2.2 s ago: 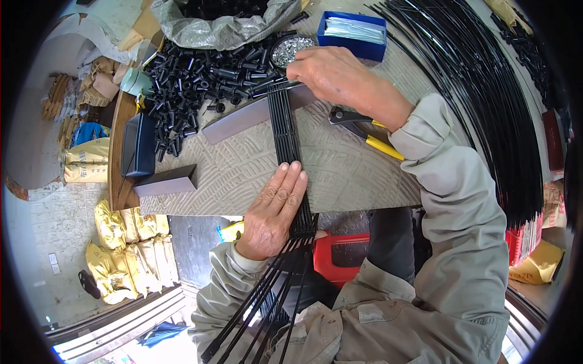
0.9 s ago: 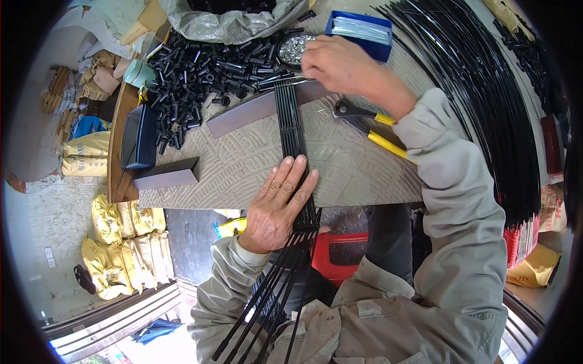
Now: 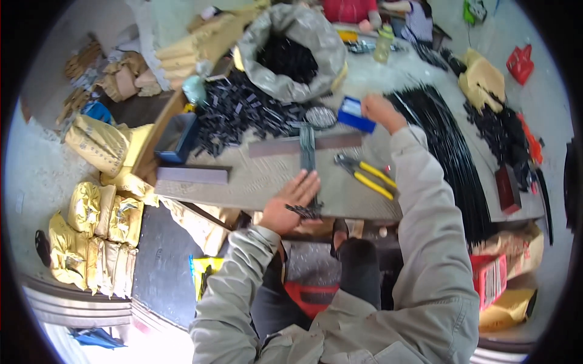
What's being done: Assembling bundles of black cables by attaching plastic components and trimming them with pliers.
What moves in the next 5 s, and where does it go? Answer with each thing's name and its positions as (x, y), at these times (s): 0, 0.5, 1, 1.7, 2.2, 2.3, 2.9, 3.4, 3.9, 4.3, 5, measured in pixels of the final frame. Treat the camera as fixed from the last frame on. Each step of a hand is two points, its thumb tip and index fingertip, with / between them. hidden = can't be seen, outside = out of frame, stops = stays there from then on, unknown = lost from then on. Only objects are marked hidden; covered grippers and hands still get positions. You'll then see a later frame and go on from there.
bundle of thin black rods: (309, 177) (310, 178) (314, 216) (310, 200) (318, 219) (319, 220) (321, 218) (322, 218) (310, 220) (314, 182) (279, 209)
thin silver wire: hidden hidden (337, 191) (326, 209) (341, 203) (337, 199) (342, 196) (341, 205) (310, 216) hidden hidden
left hand: (319, 222)/(319, 181) (322, 223)/(324, 182) (329, 206)/(339, 168) (314, 214)/(322, 203) (326, 201)/(338, 183) (329, 201)/(340, 182) (333, 202)/(345, 185) (341, 214)/(353, 194) (341, 228)/(344, 195) (321, 228)/(332, 195) (288, 242)/(285, 224)
right hand: (367, 109)/(367, 111) (379, 126)/(374, 121) (372, 198)/(364, 192) (351, 210)/(345, 208) (368, 207)/(362, 202) (370, 204)/(360, 197) (375, 201)/(361, 195) (374, 206)/(367, 202) (338, 225)/(336, 212) (347, 258)/(343, 250) (345, 297)/(338, 287)

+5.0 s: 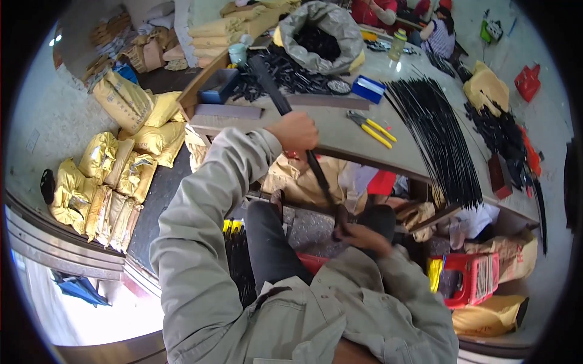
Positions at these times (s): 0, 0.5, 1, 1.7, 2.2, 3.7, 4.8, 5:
bundle of thin black rods: (301, 141) (323, 202) (314, 218) (310, 214) (311, 220) (318, 231) (327, 239) (328, 237)
short black plastic cap: hidden hidden hidden hidden hidden (319, 170) (323, 182) (324, 180)
thin silver wire: hidden hidden (299, 215) (288, 176) (304, 182) (320, 185) (333, 194) (333, 194)
thin silver wire: hidden hidden (295, 213) (301, 191) (305, 178) (325, 180) (339, 190) (340, 190)
left hand: (306, 161)/(306, 143) (319, 228)/(319, 221) (318, 212)/(329, 214) (312, 184)/(320, 184) (317, 188)/(325, 187) (312, 184)/(322, 185) (326, 200)/(321, 194) (327, 200)/(322, 194)
right hand: (345, 243)/(339, 233) (315, 236)/(311, 231) (323, 248)/(310, 235) (320, 174)/(322, 175) (332, 175)/(331, 172) (319, 168)/(311, 161) (325, 175)/(320, 173) (325, 175)/(320, 174)

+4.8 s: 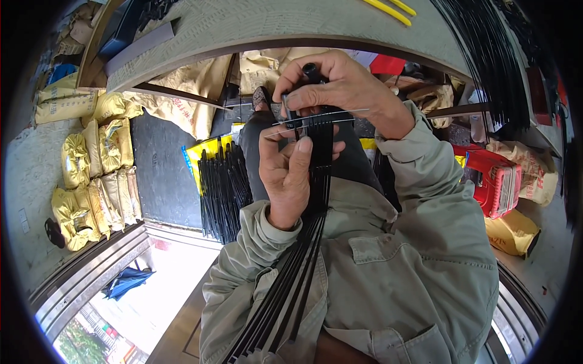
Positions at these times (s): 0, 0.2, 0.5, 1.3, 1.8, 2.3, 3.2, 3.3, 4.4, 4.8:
short black plastic cap: (289, 114) (289, 112) (287, 113) (291, 114) (286, 114) (268, 115) (252, 125) (251, 125) (248, 128) (248, 132)
long black plastic sleeve: (312, 74) (312, 73) (311, 74) (312, 72) (312, 75) (352, 129) (316, 145) (316, 146) (309, 147) (305, 144)
thin silver wire: (314, 125) (315, 126) (314, 127) (314, 124) (308, 125) (288, 123) (282, 133) (282, 133) (271, 136) (266, 140)
thin silver wire: (323, 115) (325, 116) (321, 118) (319, 116) (317, 115) (296, 111) (284, 123) (284, 122) (281, 124) (275, 123)
left hand: (304, 141)/(294, 127) (305, 142)/(295, 128) (301, 143)/(291, 129) (301, 143)/(292, 127) (297, 141)/(284, 120) (283, 141)/(269, 124) (267, 148)/(249, 136) (267, 149)/(249, 136) (250, 152)/(250, 131) (251, 155)/(254, 140)
right hand: (288, 101)/(279, 97) (288, 104)/(279, 99) (287, 104)/(279, 97) (288, 103)/(281, 95) (287, 97)/(279, 93) (322, 114)/(315, 103) (282, 154)/(279, 139) (282, 154)/(280, 138) (274, 159)/(275, 146) (271, 157)/(270, 151)

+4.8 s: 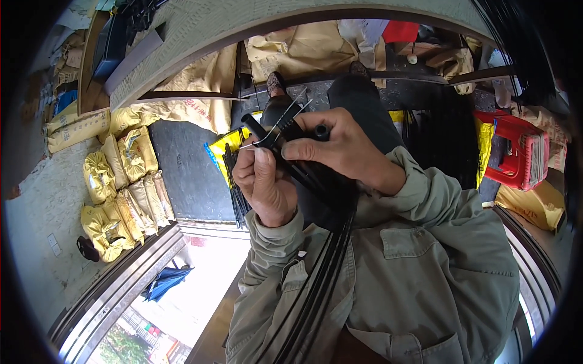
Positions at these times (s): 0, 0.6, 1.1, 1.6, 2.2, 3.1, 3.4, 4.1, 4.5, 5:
bundle of thin black rods: (342, 211) (325, 216) (326, 219) (326, 219) (321, 223) (336, 219) (337, 223) (313, 210) (202, 198) (202, 209)
short black plastic cap: (257, 129) (295, 110) hidden hidden hidden hidden hidden hidden hidden hidden
long black plastic sleeve: (321, 133) (276, 85) (270, 91) (274, 92) (260, 104) (222, 128) (219, 136) (228, 125) (194, 156) (183, 182)
thin silver wire: (278, 135) (294, 129) (295, 128) (291, 130) (292, 127) (271, 137) (271, 145) (287, 130) (275, 165) (233, 173)
thin silver wire: (284, 114) (291, 124) (296, 123) (291, 124) (294, 117) (267, 130) (266, 137) (286, 123) (269, 159) hidden
left hand: (264, 153)/(265, 136) (297, 139)/(291, 120) (299, 141)/(294, 120) (296, 140)/(286, 112) (275, 150)/(272, 125) (239, 164)/(252, 128) (236, 171)/(247, 133) (229, 180)/(244, 110) (227, 187)/(205, 155) (212, 203)/(201, 185)
right hand: (285, 153)/(284, 146) (239, 93)/(240, 82) (269, 110)/(234, 74) (270, 110)/(239, 73) (283, 136)/(291, 53) (273, 160)/(271, 154) (273, 167)/(271, 162) (281, 174)/(273, 164) (257, 176)/(257, 154) (241, 188)/(239, 174)

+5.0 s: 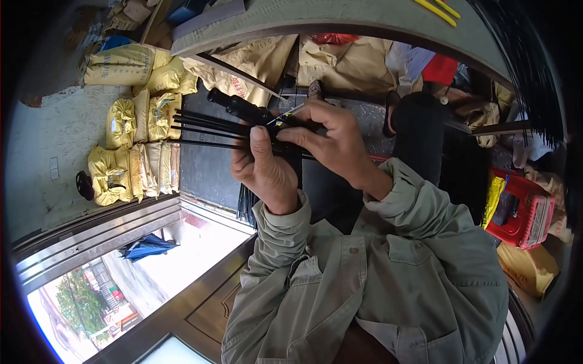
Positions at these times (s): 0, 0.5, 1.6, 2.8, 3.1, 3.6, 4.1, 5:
bundle of thin black rods: (244, 136) (249, 138) (251, 149) (242, 165) (242, 167) (247, 177) (289, 130) (312, 154)
yellow-handled pliers: (434, 7) (434, 7) (434, 7) (434, 7) (434, 7) (434, 7) (434, 7) (409, 121)
long black plastic sleeve: (239, 107) (239, 111) (238, 120) (232, 147) (237, 154) (241, 165) (276, 123) (322, 138)
thin silver wire: (284, 116) (282, 122) hidden (278, 144) (284, 154) (287, 145) (307, 148) (346, 156)
thin silver wire: hidden hidden hidden (273, 142) (277, 142) (282, 143) (304, 143) (345, 145)
left hand: (258, 131)/(253, 116) (264, 132)/(261, 114) (255, 142)/(263, 123) (243, 165)/(261, 133) (246, 164)/(271, 135) (269, 177)/(281, 143) (312, 116)/(295, 96) (345, 150)/(336, 138)
right hand: (285, 131)/(287, 121) (279, 136)/(285, 123) (283, 146)/(287, 139) (283, 161)/(286, 152) (285, 167)/(297, 155) (291, 169)/(298, 148) (365, 69)/(369, 62) (414, 96)/(409, 88)

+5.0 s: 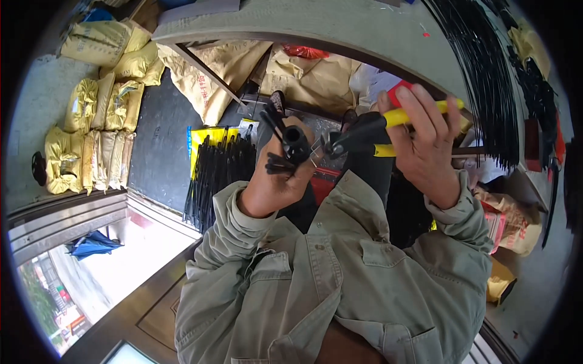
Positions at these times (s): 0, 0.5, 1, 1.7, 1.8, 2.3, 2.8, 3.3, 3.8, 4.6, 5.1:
bundle of thin black rods: (282, 155) (286, 140) (301, 187) (301, 193) (297, 183) (284, 187) (277, 161) (243, 165) (228, 175) (228, 170) (224, 162)
yellow-handled pliers: (378, 134) (357, 139) (392, 181) (377, 198) (374, 178) (361, 171) (353, 147) (331, 139) (315, 109) (332, 130) (326, 142)
long black plastic sleeve: (294, 141) (296, 124) (303, 148) (314, 183) (309, 173) (301, 172) (290, 143) (262, 150) (228, 157) (232, 154) (231, 143)
thin silver wire: (314, 160) hidden hidden hidden hidden hidden hidden (288, 158) (272, 155) hidden hidden
thin silver wire: (315, 150) hidden hidden hidden hidden hidden hidden (284, 145) hidden hidden hidden
left hand: (314, 154)/(308, 142) (306, 148)/(300, 128) (321, 194)/(332, 141) (332, 206)/(344, 171) (331, 196)/(337, 159) (331, 200)/(332, 156) (326, 177)/(315, 137) (304, 175)/(284, 118) (282, 161)/(253, 113) (285, 156)/(261, 102) (287, 150)/(264, 103)
right hand: (384, 114)/(382, 106) (370, 118)/(371, 115) (393, 198)/(381, 185) (393, 216)/(379, 183) (390, 193)/(390, 158) (383, 188)/(375, 157) (381, 162)/(369, 137) (316, 167)/(317, 156) (278, 168)/(285, 144) (341, 118)/(335, 98) (341, 139)/(339, 124)

